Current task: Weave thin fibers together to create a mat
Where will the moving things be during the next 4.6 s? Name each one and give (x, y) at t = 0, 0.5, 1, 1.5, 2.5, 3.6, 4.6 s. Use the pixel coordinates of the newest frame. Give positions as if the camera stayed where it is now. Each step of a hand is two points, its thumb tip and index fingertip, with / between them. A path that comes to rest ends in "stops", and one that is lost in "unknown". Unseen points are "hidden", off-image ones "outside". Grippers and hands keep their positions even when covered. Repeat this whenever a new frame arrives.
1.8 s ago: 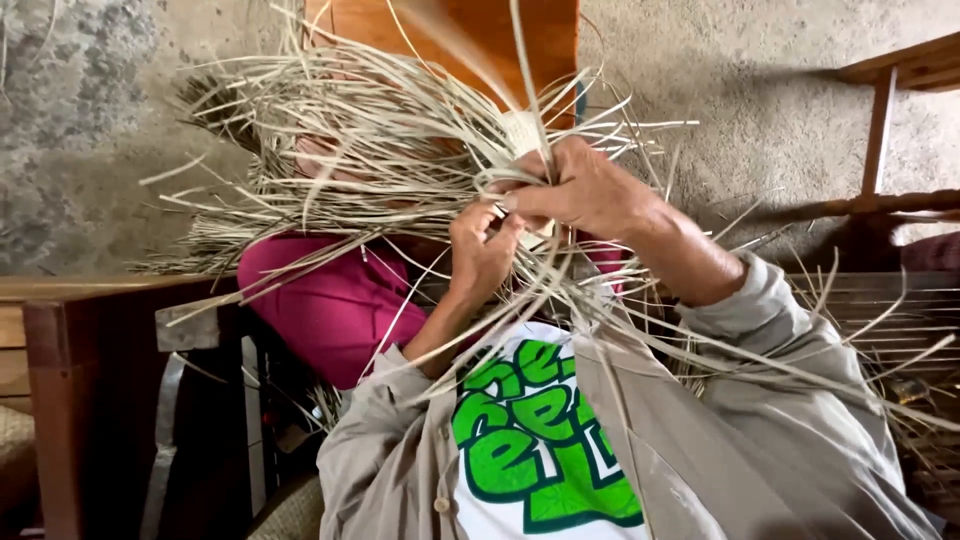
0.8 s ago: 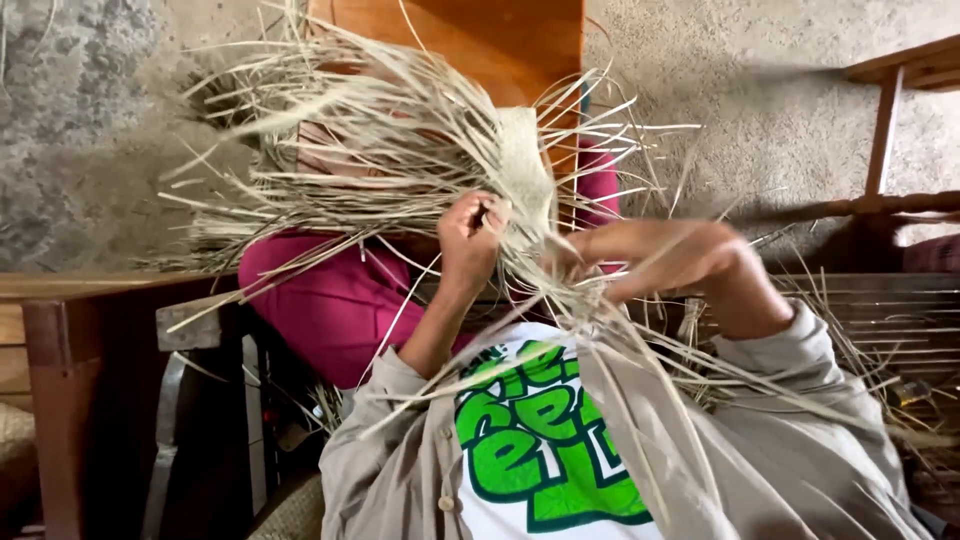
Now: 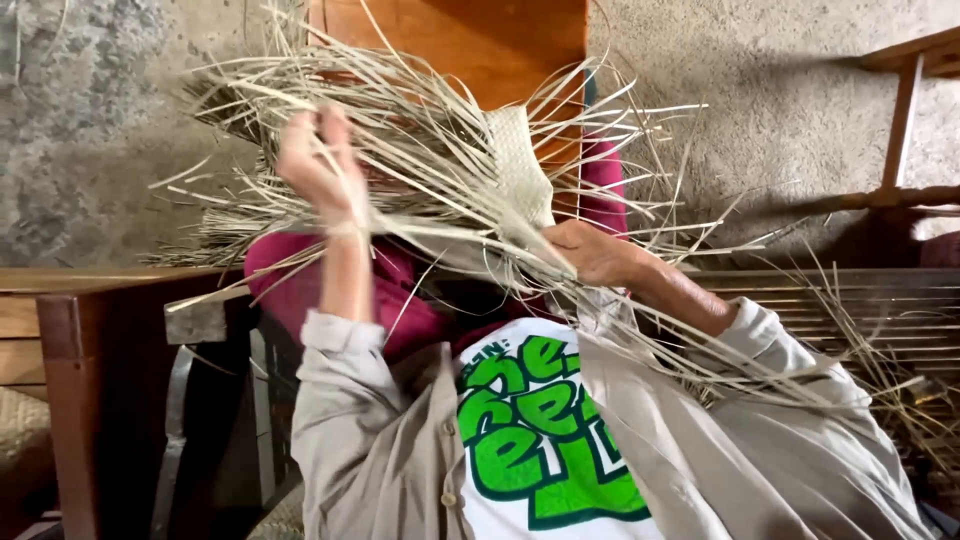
partly woven straw mat with loose fibers: (518, 168) (510, 160) (524, 159) (504, 164) (515, 168) (504, 185) (513, 179)
left hand: (339, 121)/(328, 117) (499, 214)/(489, 225) (512, 209)/(508, 211) (492, 192)/(486, 218) (501, 184)/(496, 196) (476, 235)/(476, 239) (489, 224)/(488, 215)
right hand: (536, 256)/(561, 266) (508, 220)/(510, 260) (503, 248)/(523, 267) (603, 274)/(616, 246) (439, 359)/(437, 351) (510, 190)/(519, 131) (466, 223)/(477, 216)

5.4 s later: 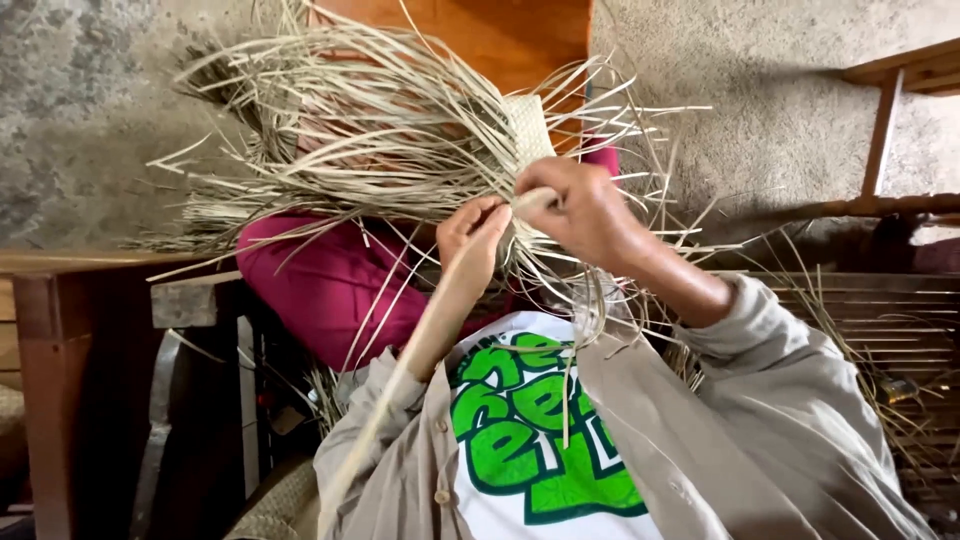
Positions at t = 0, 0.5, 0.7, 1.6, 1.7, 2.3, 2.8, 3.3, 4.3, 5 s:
left hand: (511, 209)/(508, 203) (522, 206)/(525, 203) (516, 199)/(520, 196) (526, 195)/(521, 188) (528, 199)/(524, 193) (519, 200)/(519, 198) (529, 192)/(528, 196) (529, 199)/(526, 203) (533, 188)/(528, 197) (537, 197)/(538, 193)
right hand: (518, 215)/(516, 202) (547, 221)/(556, 219) (534, 215)/(545, 217) (534, 207)/(536, 213) (527, 208)/(521, 213) (527, 221)/(530, 208) (555, 214)/(552, 200) (547, 210)/(553, 219) (570, 206)/(581, 198) (529, 182)/(545, 191)

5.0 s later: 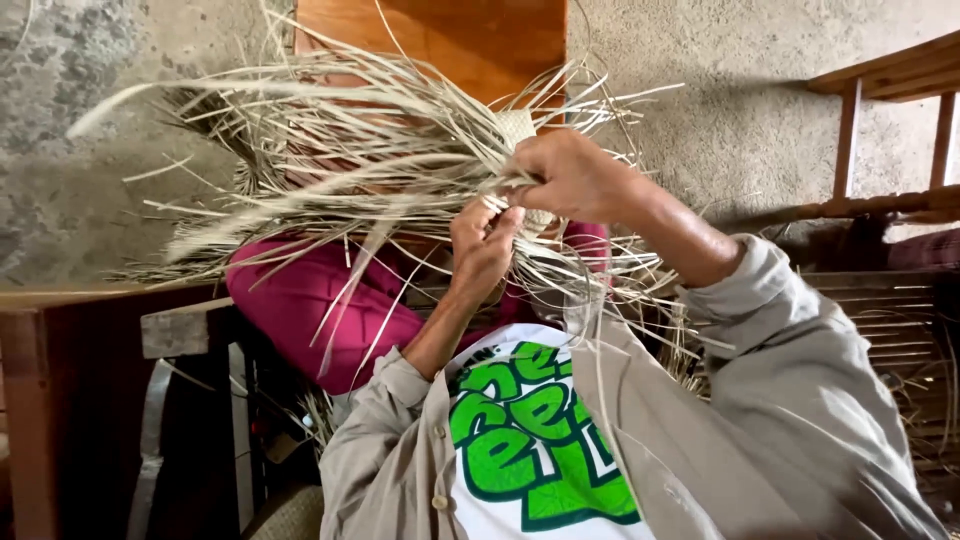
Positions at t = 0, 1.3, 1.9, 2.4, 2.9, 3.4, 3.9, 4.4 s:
partly woven straw mat with loose fibers: (521, 168) (518, 170) (525, 171) (515, 159) (469, 161) (478, 157) (469, 168) (463, 173)
left hand: (520, 208)/(521, 205) (509, 210)/(504, 215) (416, 154)/(419, 158) (493, 205)/(491, 217) (434, 197)/(430, 210) (472, 194)/(463, 193) (454, 219)/(461, 222) (451, 215)/(439, 224)
right hand: (511, 194)/(527, 201) (604, 162)/(568, 222) (530, 250)/(541, 277) (515, 226)/(518, 258) (581, 268)/(591, 252) (490, 204)/(502, 171) (456, 226)/(461, 217) (568, 189)/(627, 138)

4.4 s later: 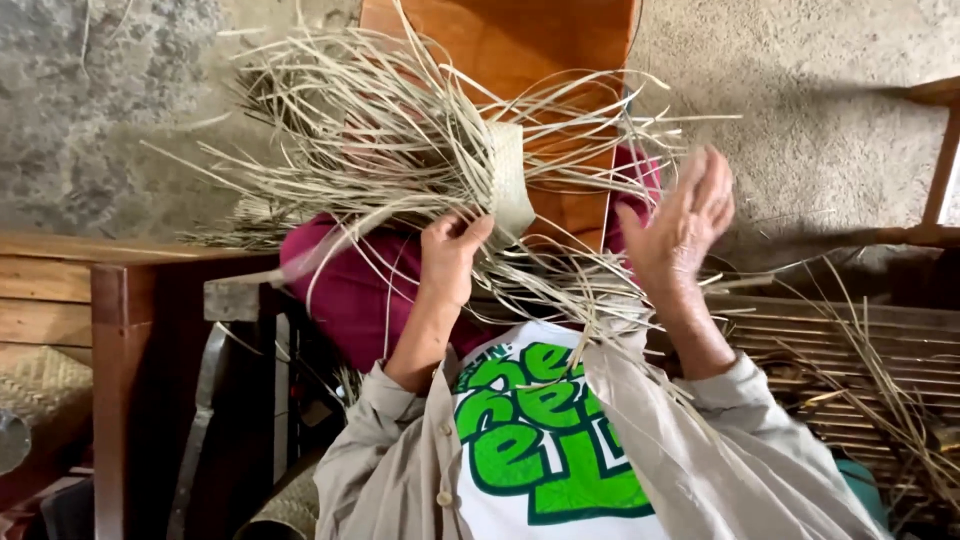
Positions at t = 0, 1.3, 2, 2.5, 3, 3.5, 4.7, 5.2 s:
left hand: (492, 220)/(479, 228) (475, 194)/(471, 216) (467, 238)/(462, 234) (481, 246)/(482, 238) (483, 238)/(481, 234) (487, 231)/(489, 230) (508, 232)/(506, 224) (517, 232)/(510, 228)
right hand: (613, 203)/(681, 157) (443, 305)/(440, 278) (509, 212)/(524, 169) (479, 235)/(474, 228) (462, 219)/(473, 220) (482, 280)/(485, 277) (537, 263)/(535, 258) (513, 233)/(507, 249)

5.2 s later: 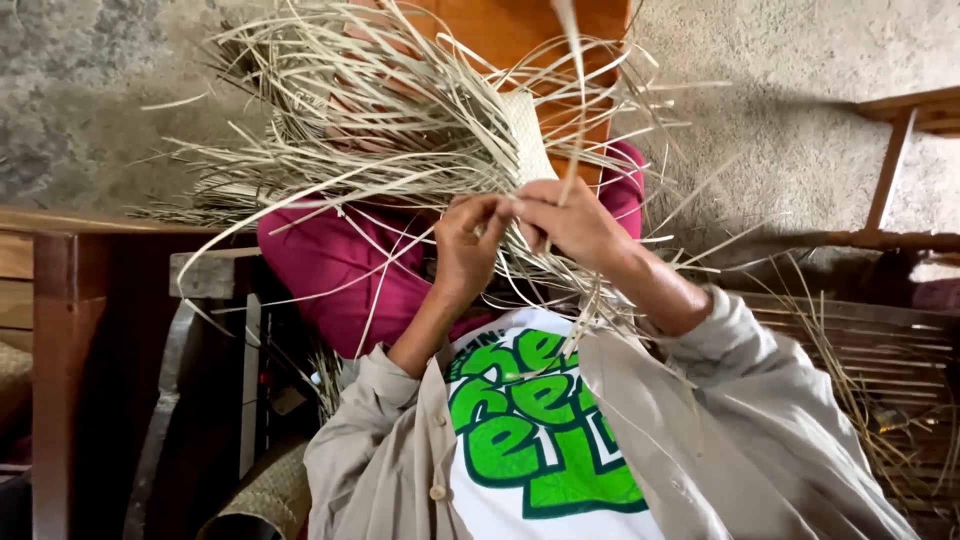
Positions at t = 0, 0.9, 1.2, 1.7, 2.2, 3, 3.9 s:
left hand: (516, 209)/(510, 204) (499, 200)/(505, 201) (510, 205)/(508, 206) (513, 202)/(514, 198) (510, 201)/(503, 208) stops
right hand: (516, 208)/(508, 225) (507, 237)/(515, 234) (527, 228)/(526, 209) (524, 230)/(540, 226) (506, 193)/(501, 177) (537, 219)/(543, 188) (513, 173)/(525, 178)

